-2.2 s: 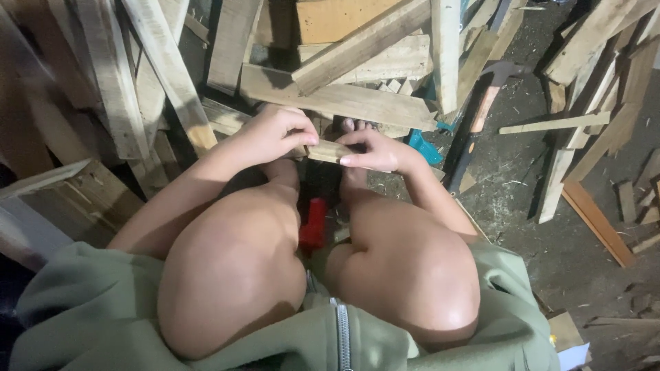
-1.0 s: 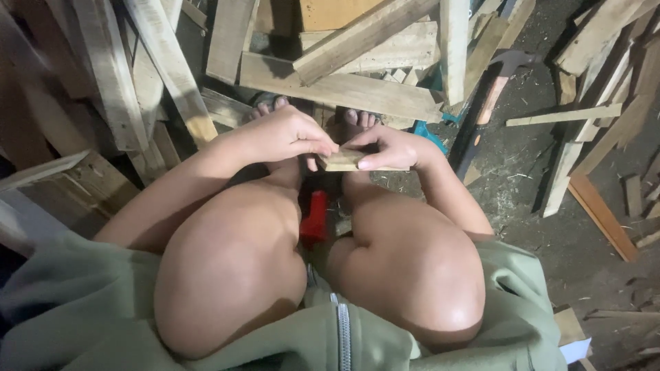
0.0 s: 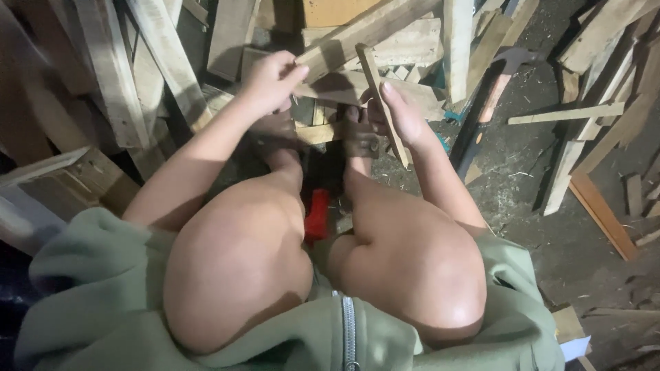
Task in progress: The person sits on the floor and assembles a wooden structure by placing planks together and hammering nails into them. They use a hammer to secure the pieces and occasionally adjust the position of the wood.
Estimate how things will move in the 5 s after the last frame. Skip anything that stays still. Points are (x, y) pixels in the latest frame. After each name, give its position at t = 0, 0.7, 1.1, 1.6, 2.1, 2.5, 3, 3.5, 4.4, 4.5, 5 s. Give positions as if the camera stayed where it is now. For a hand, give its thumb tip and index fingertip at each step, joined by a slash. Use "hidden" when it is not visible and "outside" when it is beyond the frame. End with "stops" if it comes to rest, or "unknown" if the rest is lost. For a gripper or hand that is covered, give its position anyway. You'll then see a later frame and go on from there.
short flat wooden plank with a nail: (383, 105) (377, 117) (369, 77) (339, 67) (341, 52) (338, 49) (332, 48) (331, 51) (333, 75) stops
thick wooden beam with a pale slat attached: (373, 29) (374, 30) (348, 5) (346, 3) (351, 2) (348, 3) outside stops
claw hammer with orange and black handle: (485, 114) (485, 114) (485, 114) (485, 114) (485, 114) (485, 114) (485, 114) (485, 114) (489, 116) (492, 118) (443, 108)
left hand: (302, 71)/(299, 74) (312, 80)/(316, 88) (298, 43)/(309, 42) (305, 57)/(310, 54) (321, 59)/(320, 42) (310, 39)/(307, 53) (310, 40)/(312, 68) (346, 119)/(350, 106) (345, 99)/(341, 107) stops
right hand: (387, 83)/(366, 99) (376, 104)/(361, 118) (361, 88)/(377, 72) (334, 89)/(357, 55) (336, 75)/(359, 41) (335, 74)/(358, 34) (331, 72)/(353, 27) (329, 70)/(353, 25) (479, 116)/(488, 120) (485, 118)/(488, 122) (424, 101)/(432, 117)

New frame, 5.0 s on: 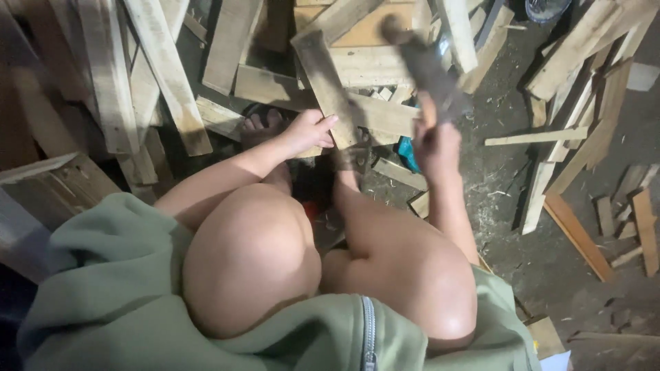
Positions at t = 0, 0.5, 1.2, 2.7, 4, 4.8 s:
thick wooden beam with a pale slat attached: (359, 7) (359, 7) (359, 7) (359, 7) outside (380, 31)
claw hammer with orange and black handle: (430, 120) (379, 109) (361, 104) (458, 117) (442, 126) (442, 126)
left hand: (336, 113)/(333, 120) (337, 117)/(335, 121) (339, 108)/(336, 114) (326, 121)/(326, 127) (324, 124)/(326, 122) (321, 113)/(318, 125)
right hand: (412, 115)/(419, 130) (377, 112)/(386, 111) (357, 108)/(371, 109) (461, 107)/(459, 111) outside (393, 61)/(400, 25)

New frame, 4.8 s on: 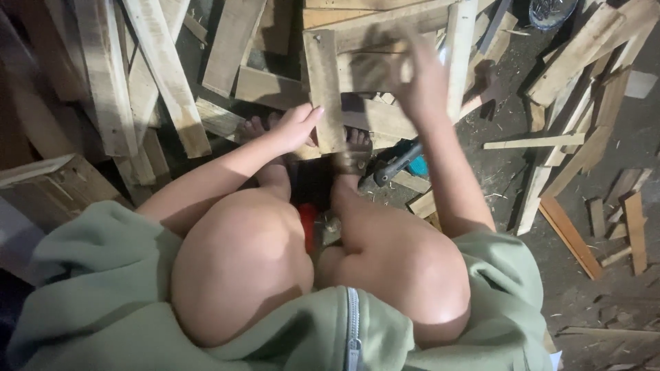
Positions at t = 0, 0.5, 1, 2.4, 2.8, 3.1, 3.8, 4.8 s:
short flat wooden plank with a nail: (326, 91) (325, 87) (326, 89) (325, 79) (330, 90) (332, 86) (330, 84) (354, 89)
left hand: (320, 111)/(317, 123) (324, 108)/(324, 117) (302, 61)/(302, 30) (300, 68)/(327, 51) (316, 86)/(342, 79) (319, 88)/(338, 79) (317, 90)/(345, 78) (301, 36)/(292, 53)
right hand: (393, 58)/(400, 22) (325, 70)/(342, 80) (325, 74)/(343, 81) (327, 94)/(340, 74) (335, 106)/(344, 89) (339, 107)/(347, 89) (339, 104)/(348, 85) (354, 53)/(340, 74)

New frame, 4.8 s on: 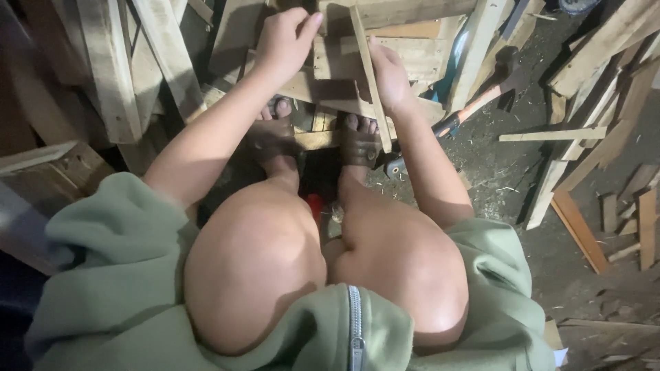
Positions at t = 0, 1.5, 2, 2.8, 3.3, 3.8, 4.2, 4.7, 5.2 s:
short flat wooden plank with a nail: (371, 78) (398, 77) (402, 71) (409, 70) (409, 70) (410, 68) (412, 70) (410, 69) (396, 64)
thick wooden beam with a pale slat attached: (402, 10) (403, 9) (390, 0) outside outside outside stops
left hand: (317, 17)/(306, 36) (361, 15)/(357, 40) (365, 12)/(367, 33) (365, 12)/(370, 32) (365, 12)/(366, 35) (362, 15)/(366, 34) (364, 15)/(365, 37) (363, 15)/(363, 42) outside/(360, 29)
right hand: (374, 39)/(357, 61) (407, 44)/(396, 71) (413, 39)/(403, 66) (418, 39)/(409, 66) (419, 36)/(411, 65) (418, 36)/(412, 64) (419, 39)/(411, 68) (420, 38)/(410, 66) (406, 33)/(395, 58)

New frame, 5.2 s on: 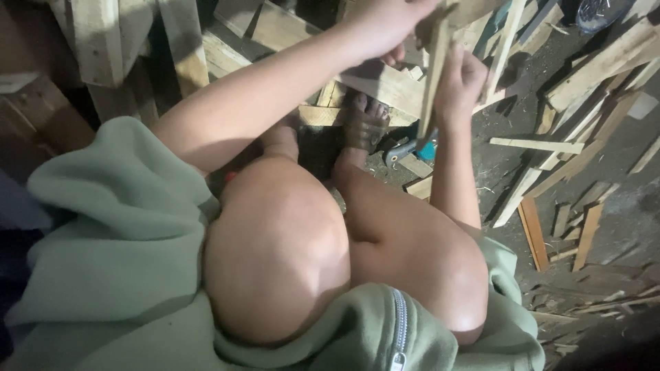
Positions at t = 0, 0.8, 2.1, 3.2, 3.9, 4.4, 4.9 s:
short flat wooden plank with a nail: (436, 72) (380, 61) (383, 59) (379, 50) (378, 47) (373, 47) (371, 51)
thick wooden beam with a pale slat attached: (474, 8) hidden hidden hidden hidden hidden (497, 9)
claw hammer with orange and black handle: (450, 121) (450, 121) (450, 121) (479, 112) (475, 104) (482, 97) (436, 73)
left hand: outside/(419, 27) outside/(359, 27) (380, 65)/(370, 86) (373, 64)/(364, 84) (373, 61)/(359, 80) (366, 63)/(350, 81) (362, 65)/(348, 82)
right hand: (456, 42)/(436, 65) (404, 19)/(401, 47) (455, 108)/(475, 123) (455, 105)/(458, 103) (448, 87)/(450, 91) (454, 84)/(453, 83) (418, 68)/(425, 79)

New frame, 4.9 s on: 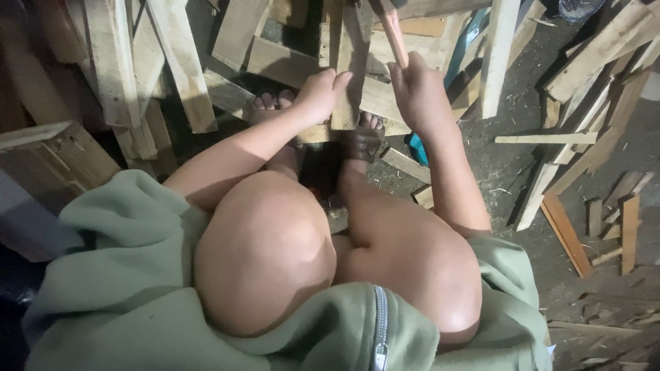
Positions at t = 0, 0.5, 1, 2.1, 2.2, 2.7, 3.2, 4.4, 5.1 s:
short flat wooden plank with a nail: (353, 62) (357, 61) (358, 62) (356, 60) (354, 62) (352, 63) (351, 65) (354, 77) (354, 69)
claw hammer with orange and black handle: (404, 68) (402, 76) (399, 77) (436, 77) (416, 85) (415, 84) (423, 87) (408, 96) (420, 101)
right hand: (393, 68)/(402, 77) (390, 73)/(394, 80) (388, 77)/(393, 83) (419, 73)/(418, 75) (405, 85)/(406, 89) (402, 87)/(406, 90) (410, 87)/(415, 92) (396, 93)/(398, 102) (411, 91)/(417, 67)

